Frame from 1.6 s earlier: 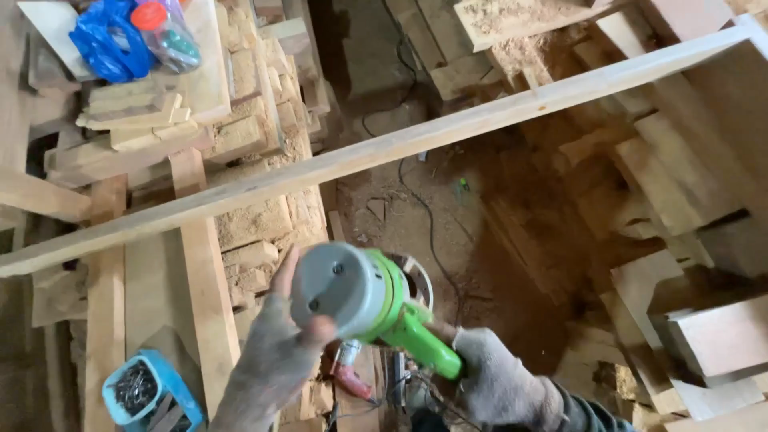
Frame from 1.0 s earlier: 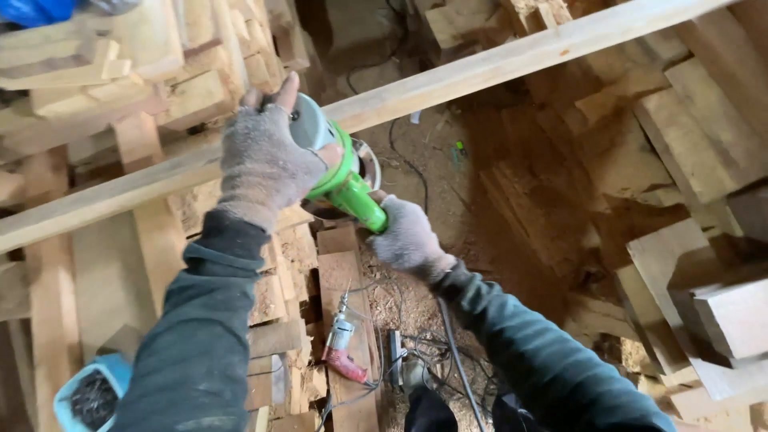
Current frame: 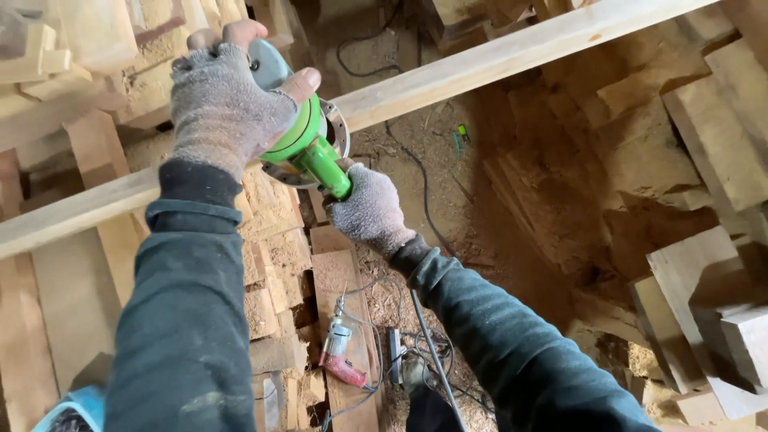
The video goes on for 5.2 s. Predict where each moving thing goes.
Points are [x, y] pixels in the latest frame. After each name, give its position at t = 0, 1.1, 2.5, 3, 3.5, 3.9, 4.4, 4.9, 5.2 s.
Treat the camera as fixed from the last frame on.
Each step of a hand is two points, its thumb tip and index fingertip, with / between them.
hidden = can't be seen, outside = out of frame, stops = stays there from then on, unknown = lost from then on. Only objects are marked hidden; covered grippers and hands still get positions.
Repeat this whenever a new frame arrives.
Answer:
green and grey electric router: [292, 125] [294, 109] [382, 80] [418, 69] [462, 53] [497, 42] [530, 30] [541, 17] [539, 27]
left hand: [311, 80]/[264, 39] [307, 71]/[274, 25] [406, 38]/outside [449, 25]/outside [498, 10]/outside outside outside outside [385, 112]/[357, 86]
right hand: [332, 202]/[335, 168] [333, 195]/[333, 161] [402, 171]/[404, 141] [432, 162]/[433, 132] [464, 150]/[467, 118] [493, 141]/[496, 107] [521, 131]/[526, 97] [546, 116]/[550, 92] [548, 114]/[557, 91]

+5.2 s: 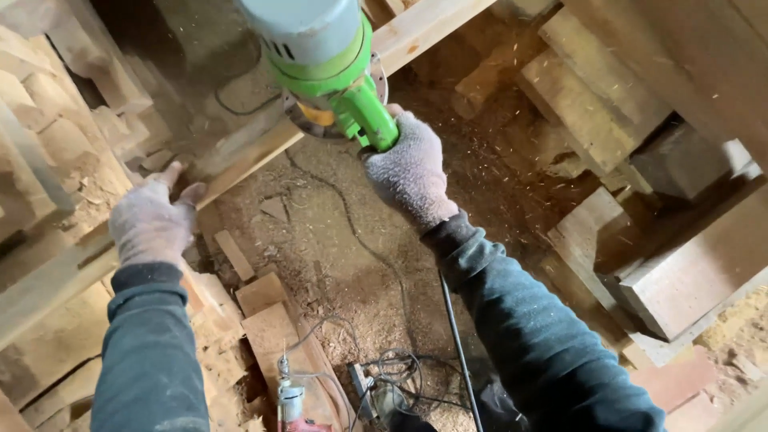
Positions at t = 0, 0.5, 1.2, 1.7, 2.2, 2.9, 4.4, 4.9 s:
green and grey electric router: [324, 65] [338, 55] [370, 28] [396, 10] outside outside outside outside
right hand: [371, 151]/[374, 123] [371, 128]/[380, 111] [397, 110]/[403, 96] [420, 99]/[423, 87] [438, 77]/[440, 66] [473, 57]/[473, 49] [546, 8]/outside outside

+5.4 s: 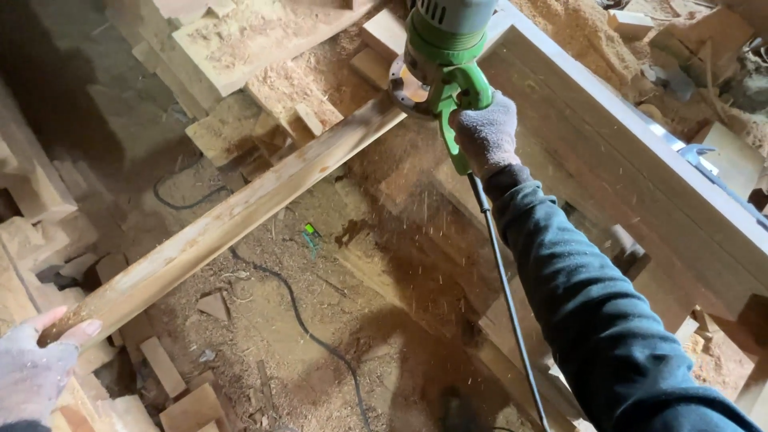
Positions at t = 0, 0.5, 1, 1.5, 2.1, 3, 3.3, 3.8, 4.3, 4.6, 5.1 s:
green and grey electric router: [444, 46] [467, 31] [488, 17] [501, 8] [516, 1] outside outside outside outside outside outside
left hand: [94, 318]/[56, 304] [189, 245]/[152, 225] [237, 203]/[219, 214] [248, 207]/[211, 212] [249, 211]/[216, 217] [247, 212]/[209, 217] [247, 211]/[210, 217] [247, 211]/[209, 218] [246, 212]/[209, 217] [243, 212]/[215, 218] outside
right hand: [460, 117]/[458, 107] [479, 102]/[479, 90] [497, 88]/[496, 78] [513, 76]/[509, 67] [523, 69]/[519, 58] [537, 57]/[537, 52] [542, 55]/[540, 44] [551, 44]/[552, 37] [551, 44]/[554, 35] [555, 43]/[556, 33] [562, 12]/[556, 26]

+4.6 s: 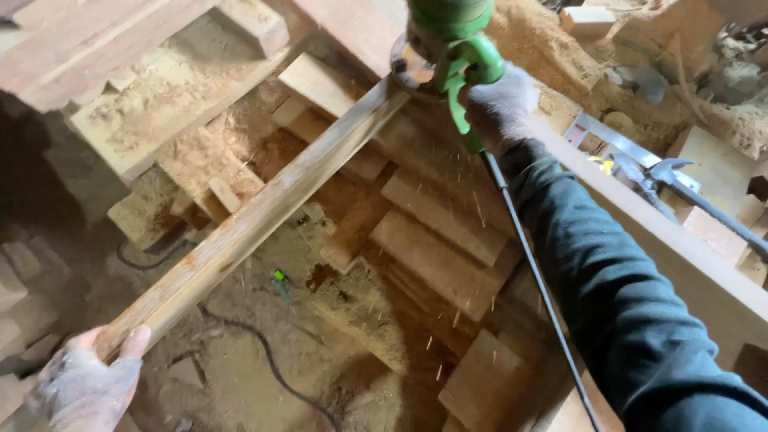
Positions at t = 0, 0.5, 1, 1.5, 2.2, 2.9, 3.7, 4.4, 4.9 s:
green and grey electric router: [448, 26] [462, 21] [465, 22] [478, 21] [512, 42] [545, 63] [574, 95] [620, 124] [646, 145]
left hand: [140, 329]/[115, 334] outside outside outside outside [563, 12]/[508, 4] [620, 46]/[550, 34] [668, 84]/[594, 67] [718, 112]/[634, 94]
right hand: [468, 97]/[468, 84] [465, 65]/[466, 77] [461, 84]/[469, 74] [483, 107]/[479, 85] [518, 132]/[511, 103] [547, 159]/[542, 126] [557, 187]/[567, 178] [604, 220]/[615, 210] [624, 239]/[637, 232]

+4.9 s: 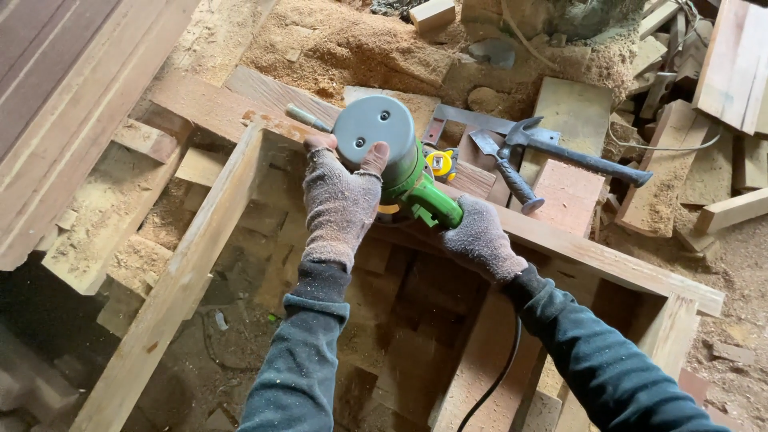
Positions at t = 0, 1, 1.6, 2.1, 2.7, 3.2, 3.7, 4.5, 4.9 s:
green and grey electric router: [389, 161] [425, 175] [439, 180] [462, 188] [488, 197] [515, 204] [534, 214] [550, 230] [560, 238]
left hand: [381, 139]/[335, 139] [423, 157]/[372, 155] [445, 165]/[389, 162] [472, 177]/[411, 171] [508, 192]/[444, 184] [539, 206]/[471, 190] [562, 220]/[489, 198] [477, 187]/[468, 185] [510, 178]/[499, 178]
right hand: [431, 230]/[448, 218] [463, 249]/[482, 237] [478, 254]/[498, 245] [478, 255]/[507, 246] [523, 282]/[538, 268] [545, 291]/[561, 278] [560, 303]/[575, 285] [592, 315]/[597, 289] [604, 322]/[608, 291]

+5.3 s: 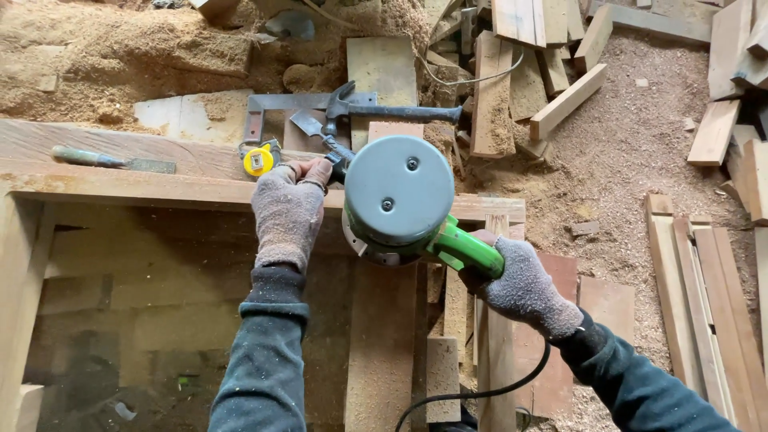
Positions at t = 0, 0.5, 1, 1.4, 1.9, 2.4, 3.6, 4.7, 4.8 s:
green and grey electric router: [403, 206] [430, 208] [452, 210] [468, 210] [490, 211] [506, 212] [516, 213] [506, 271] [507, 276]
left hand: [331, 160]/[327, 164] [357, 161]/[352, 165] [376, 157]/[369, 161] [394, 162]/[387, 166] [415, 160]/[409, 162] [433, 158]/[428, 144] [448, 161]/[451, 145] [440, 219]/[440, 198] [438, 226]/[440, 204]
right hand: [469, 275]/[465, 247] [488, 278]/[494, 262] [498, 277]/[500, 262] [514, 282]/[521, 267] [533, 284]/[536, 265] [547, 285]/[549, 268] [545, 293]/[555, 275] [555, 345]/[558, 319] [556, 351]/[558, 322]

